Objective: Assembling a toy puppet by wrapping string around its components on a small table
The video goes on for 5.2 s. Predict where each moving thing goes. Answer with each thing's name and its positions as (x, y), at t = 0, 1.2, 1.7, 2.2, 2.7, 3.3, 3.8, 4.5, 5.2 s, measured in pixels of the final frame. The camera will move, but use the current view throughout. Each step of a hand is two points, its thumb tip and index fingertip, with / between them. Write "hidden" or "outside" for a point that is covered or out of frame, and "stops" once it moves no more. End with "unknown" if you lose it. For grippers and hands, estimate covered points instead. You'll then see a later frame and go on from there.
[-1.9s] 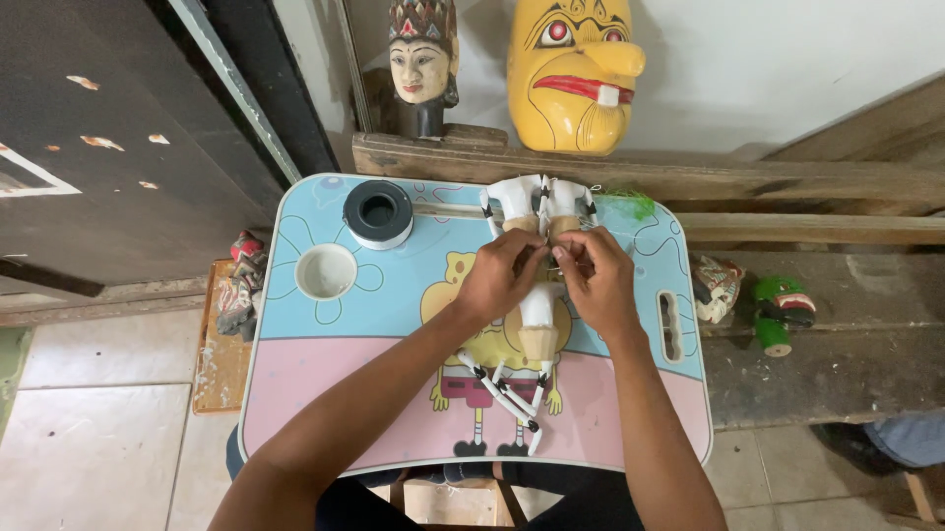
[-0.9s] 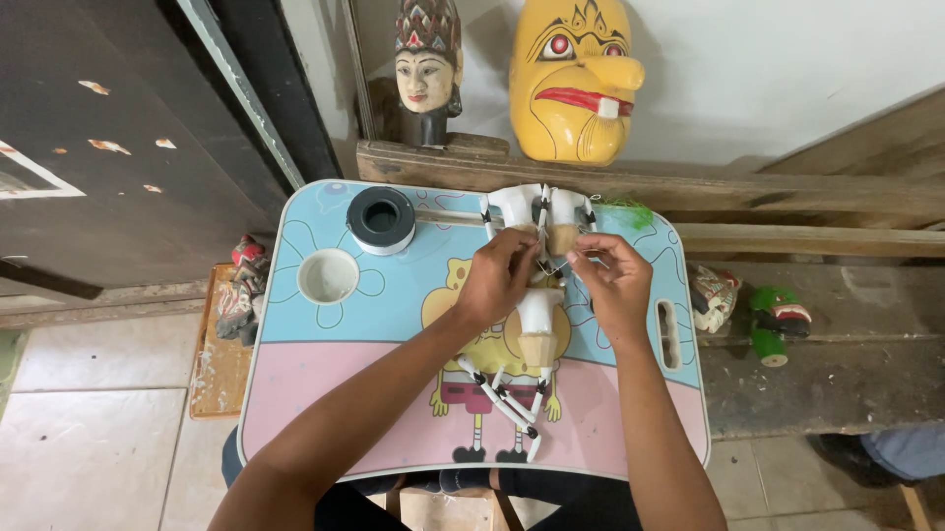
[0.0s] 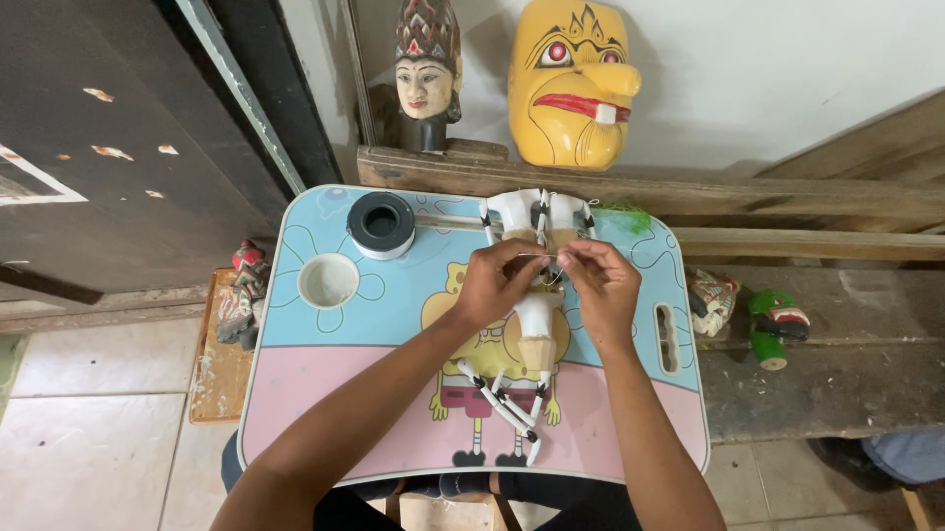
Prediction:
left hand: (544, 263)/(547, 258) (549, 264)/(554, 257) (551, 267)/(555, 249) (546, 263)/(553, 255) (545, 260)/(549, 257) (532, 247)/(532, 246) (525, 242)/(524, 244) (541, 259)/(540, 261) (545, 258)/(541, 262)
right hand: (559, 258)/(570, 246) (550, 258)/(553, 247) (558, 259)/(556, 258) (549, 269)/(548, 268) (560, 262)/(555, 260) (549, 263)/(545, 259) stops

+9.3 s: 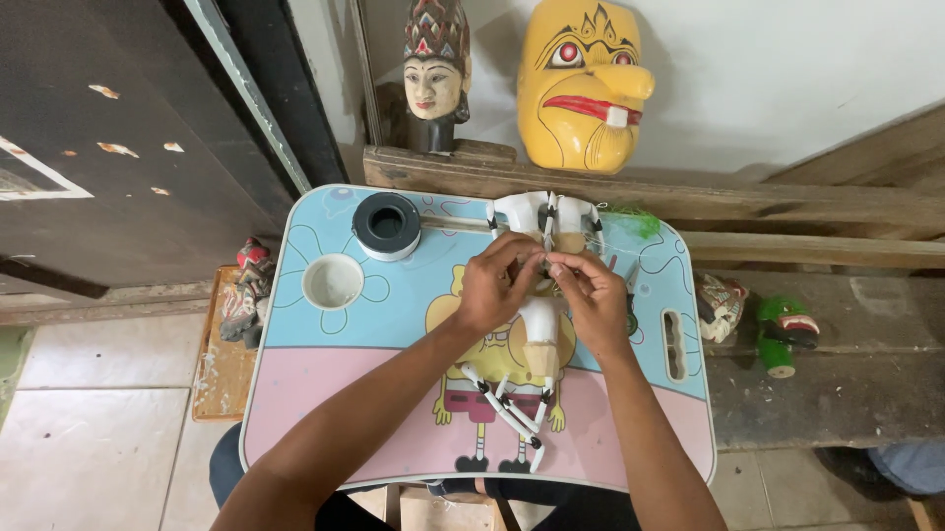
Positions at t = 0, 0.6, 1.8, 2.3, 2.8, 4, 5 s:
thin white string: (546, 258) (538, 262) (552, 258) (548, 260) (547, 256) (546, 263) (529, 269)
left hand: (540, 254)/(543, 254) (531, 249)/(533, 252) (553, 265)/(557, 246) (541, 250)/(545, 253) (538, 246)/(548, 247) (531, 243)/(532, 251) (517, 238)/(523, 250)
right hand: (556, 267)/(548, 256) (548, 271)/(537, 264) (559, 264)/(553, 258) (557, 264)/(548, 262) (559, 262)/(550, 260) (589, 311)/(583, 287) (576, 289)/(577, 293)

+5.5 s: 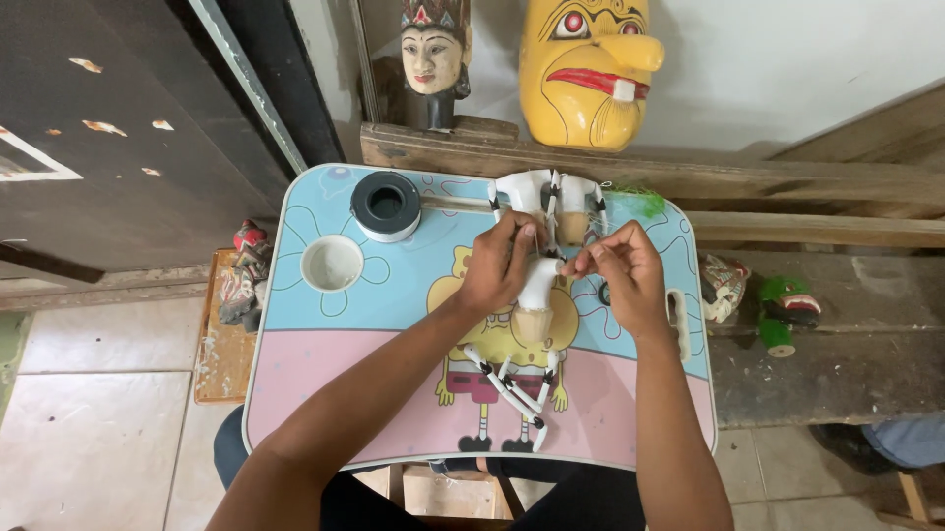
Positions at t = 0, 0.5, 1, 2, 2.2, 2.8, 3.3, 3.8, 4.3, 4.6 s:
white and wood puppet torso: (533, 301) (534, 307) (536, 308) (513, 315) (502, 317) (500, 333) (498, 332) (498, 327) (501, 317) (501, 317)
white jointed puppet arm: (503, 389) (503, 389) (503, 389) (503, 389) (503, 389) (502, 374) (518, 343) (521, 343) (521, 334) (523, 333)
white jointed puppet arm: (539, 404) (539, 404) (539, 404) (539, 404) (539, 404) (530, 382) (543, 314) (556, 331) stops
thin white string: (552, 260) (573, 260) (584, 251) (564, 250) (557, 251) hidden hidden (536, 263) (540, 251) (541, 250)
left hand: (531, 226)/(541, 236) (573, 270)/(585, 251) (569, 261)/(566, 258) (541, 259)/(543, 257) (538, 262)/(537, 261) (518, 272)/(512, 287) (517, 271)/(519, 275) (527, 270)/(527, 263) (531, 259)/(536, 252) (535, 256)/(541, 251)
right hand: (597, 250)/(600, 252) (613, 236)/(613, 239) (642, 225)/(642, 227) (584, 248)/(582, 242) (580, 257)/(574, 239) (518, 385)/(523, 367) (527, 317)/(531, 302) (540, 271)/(542, 244) (533, 279)/(543, 235) (542, 261)/(543, 245)

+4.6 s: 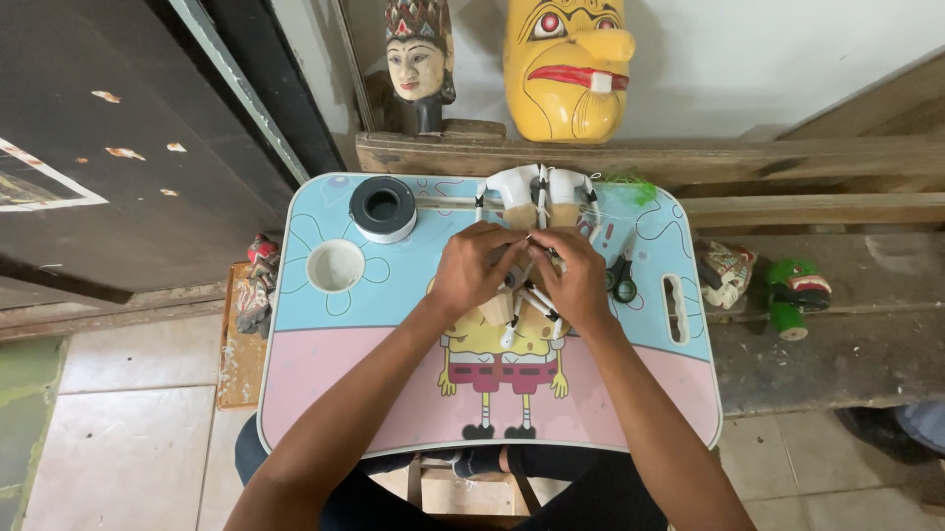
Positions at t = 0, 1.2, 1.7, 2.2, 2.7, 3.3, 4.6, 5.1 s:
white jointed puppet arm: (514, 319) (514, 319) (514, 319) (514, 319) (511, 321) (543, 300) (526, 323) (526, 323)
white jointed puppet arm: (546, 307) (546, 307) (546, 307) (546, 307) (544, 315) (577, 319) (551, 294) (548, 294)
thin white string: (529, 236) (551, 235) (552, 236) (553, 246) (540, 239) (537, 234) stops
left hand: (523, 242)/(529, 237) (539, 238)/(550, 232) (539, 239)/(549, 231) (541, 247)/(552, 239) (530, 244)/(541, 229) (530, 238)/(535, 228) stops
right hand: (531, 247)/(530, 231) (563, 229)/(558, 229) (566, 231)/(560, 233) (559, 239)/(553, 241) (524, 320)/(516, 311) (547, 293)/(540, 284) (548, 263)/(548, 244) (545, 263)/(545, 243)

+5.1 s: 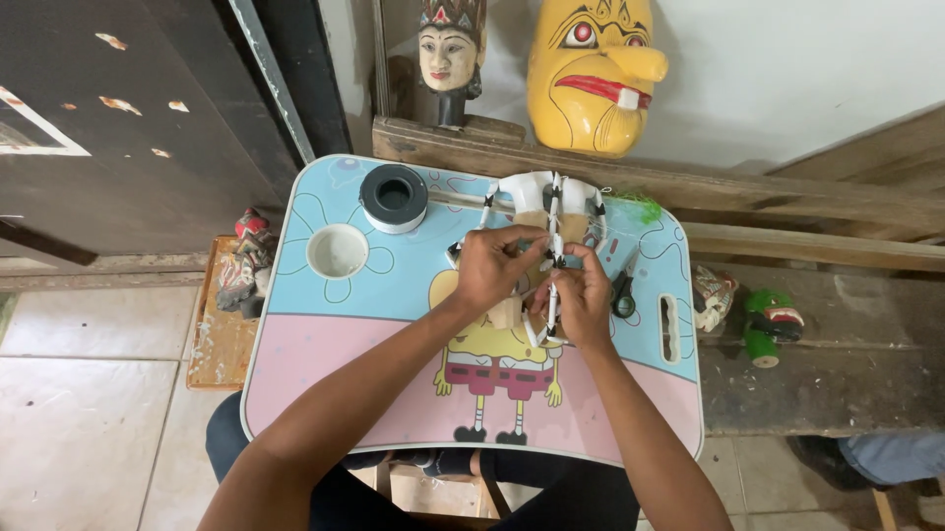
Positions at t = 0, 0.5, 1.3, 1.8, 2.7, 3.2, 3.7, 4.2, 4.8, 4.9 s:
white jointed puppet arm: (552, 304) (552, 305) (552, 304) (551, 304) (556, 309) (557, 309) (566, 304) stops
thin white string: (548, 240) (547, 241) (546, 241) (547, 242) (548, 244) (553, 247) (559, 246) (559, 252) (569, 244) (570, 244)
left hand: (544, 245)/(547, 234) (539, 245)/(545, 232) (540, 248)/(546, 236) (540, 249)/(546, 236) (540, 246)/(547, 237) (552, 248)/(549, 229) (552, 255)/(555, 236) (561, 261)/(565, 242) stops
right hand: (555, 272)/(556, 252) (554, 272)/(557, 252) (554, 271)/(557, 250) (554, 272)/(557, 251) (557, 272)/(560, 249) (559, 270)/(559, 249) (571, 254)/(566, 240) (563, 255)/(564, 244) (593, 243)/(581, 246) (597, 241)/(585, 242)

